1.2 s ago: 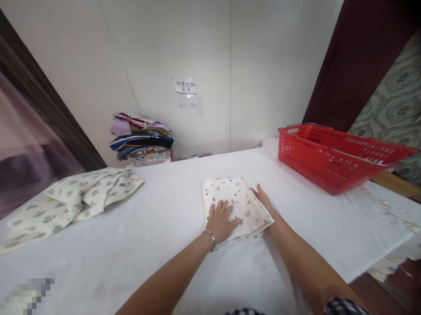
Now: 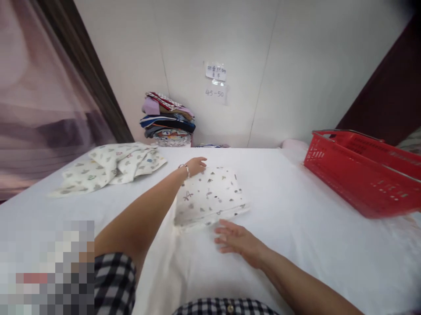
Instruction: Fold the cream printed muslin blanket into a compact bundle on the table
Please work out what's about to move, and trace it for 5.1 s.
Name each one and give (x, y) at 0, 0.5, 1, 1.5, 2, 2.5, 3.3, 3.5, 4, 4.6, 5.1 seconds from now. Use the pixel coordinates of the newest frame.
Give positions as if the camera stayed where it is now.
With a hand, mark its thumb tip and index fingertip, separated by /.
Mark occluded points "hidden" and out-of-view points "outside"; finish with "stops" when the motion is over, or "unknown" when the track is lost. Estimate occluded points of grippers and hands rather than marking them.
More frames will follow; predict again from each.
left hand: (208, 171)/(208, 163) (175, 202)/(177, 200) (179, 219)/(181, 215) (182, 216)/(184, 218) (181, 221)/(184, 221) (180, 222)/(181, 221) (183, 222)/(184, 221) (183, 217)/(182, 219) (181, 212)/(179, 216) (186, 227)/(185, 229) (185, 236)/(185, 229)
right hand: (225, 233)/(222, 219) (239, 191)/(242, 187) (242, 194)/(242, 189) (229, 208)/(224, 209) (232, 211)/(227, 211) (234, 211)/(230, 210) (241, 205)/(236, 203) (241, 202)/(236, 201) (240, 211)/(235, 208) (248, 211)/(239, 210) (245, 218)/(237, 214)

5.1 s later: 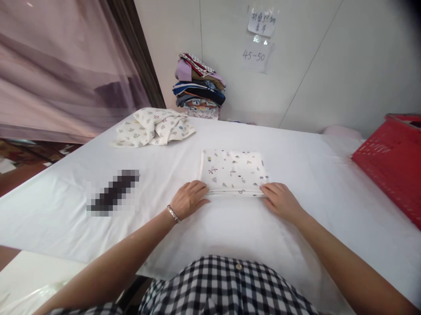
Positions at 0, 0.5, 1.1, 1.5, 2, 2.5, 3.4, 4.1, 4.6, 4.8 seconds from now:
cream printed muslin blanket: (234, 172) (232, 173) (233, 172) (234, 171) (233, 173) (235, 176) (233, 182) (231, 177) stops
left hand: (208, 198)/(209, 193) (201, 189)/(206, 187) (203, 194)/(209, 187) (204, 192)/(206, 185) (200, 184)/(196, 180) (206, 177)/(204, 179) (202, 192)/(195, 179) stops
right hand: (267, 197)/(259, 191) (269, 193)/(259, 189) (275, 193)/(269, 185) (274, 184)/(275, 191) (269, 189)/(272, 194) (266, 184)/(266, 182) (248, 170)/(255, 161) (198, 167)/(203, 156) stops

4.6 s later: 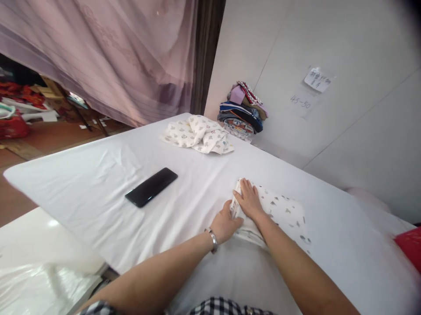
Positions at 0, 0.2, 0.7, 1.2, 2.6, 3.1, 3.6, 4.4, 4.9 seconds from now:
cream printed muslin blanket: (273, 215) (273, 216) (264, 215) (269, 216) (272, 218) (305, 213) (269, 235) (267, 236) (272, 239)
left hand: (241, 219)/(231, 201) (240, 219)/(231, 201) (240, 218)/(230, 199) (240, 214)/(228, 197) (220, 216)/(241, 209) (267, 192)/(260, 176) (249, 191)/(245, 199) (246, 191)/(235, 187) (270, 217)/(263, 194)
right hand: (236, 191)/(242, 180) (237, 191)/(242, 181) (280, 204)/(286, 197) (311, 227)/(311, 221) (311, 264)/(302, 238) (377, 239)/(361, 222) (305, 214)/(299, 211) (301, 214)/(300, 212) (282, 218)/(285, 201)

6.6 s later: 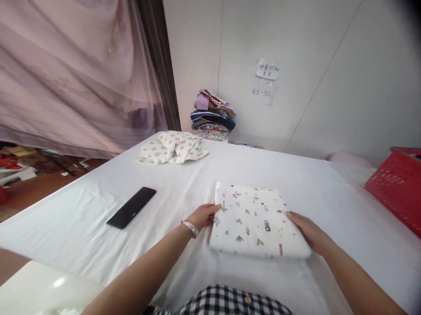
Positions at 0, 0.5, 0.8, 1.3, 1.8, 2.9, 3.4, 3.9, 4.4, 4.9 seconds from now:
cream printed muslin blanket: (254, 220) (267, 203) (272, 205) (268, 207) (271, 203) (269, 200) (266, 205) stops
left hand: (222, 205)/(221, 209) (233, 197)/(230, 198) (253, 203)/(250, 206) (235, 188)/(239, 190) (230, 178)/(236, 184) unknown
right hand: (287, 213)/(281, 212) (296, 187)/(300, 177) (293, 190)/(293, 183) (257, 186)/(257, 178) (241, 201)/(243, 185) (232, 194)/(237, 179) (300, 201)/(311, 196) (300, 197)/(314, 197) (286, 181)/(298, 177) (288, 209)/(299, 204)

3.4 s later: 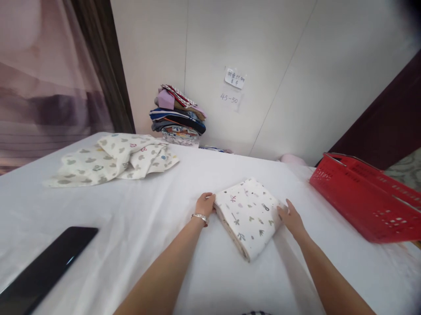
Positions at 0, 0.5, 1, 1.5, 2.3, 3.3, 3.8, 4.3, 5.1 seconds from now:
left hand: (215, 195)/(213, 195) (214, 194)/(211, 194) (221, 222)/(213, 219) (222, 226)/(215, 223) (225, 242)/(226, 237) (227, 240)/(228, 246) (226, 243)/(226, 250) (226, 247)/(226, 254) (235, 245)/(226, 254)
right hand: (276, 206)/(283, 198) (276, 202)/(283, 198) (263, 187)/(270, 182) (270, 217)/(275, 208) (233, 250)/(230, 229) (243, 237)/(238, 229) (239, 244)/(236, 229) (237, 248)/(232, 231) (236, 255)/(230, 234)

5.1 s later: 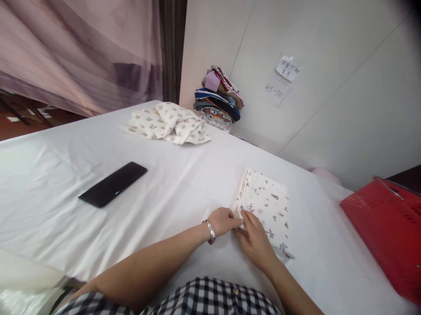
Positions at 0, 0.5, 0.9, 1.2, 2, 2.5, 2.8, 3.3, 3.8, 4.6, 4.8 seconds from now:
right hand: (241, 230)/(240, 212) (254, 177)/(253, 172) (249, 171)/(249, 171) (247, 170)/(248, 170) (247, 182)/(248, 183) (250, 180)/(248, 176) (252, 179)/(249, 178) (246, 182)/(248, 184) (252, 181)/(250, 180) (247, 182)/(250, 185) (249, 184)/(250, 185)

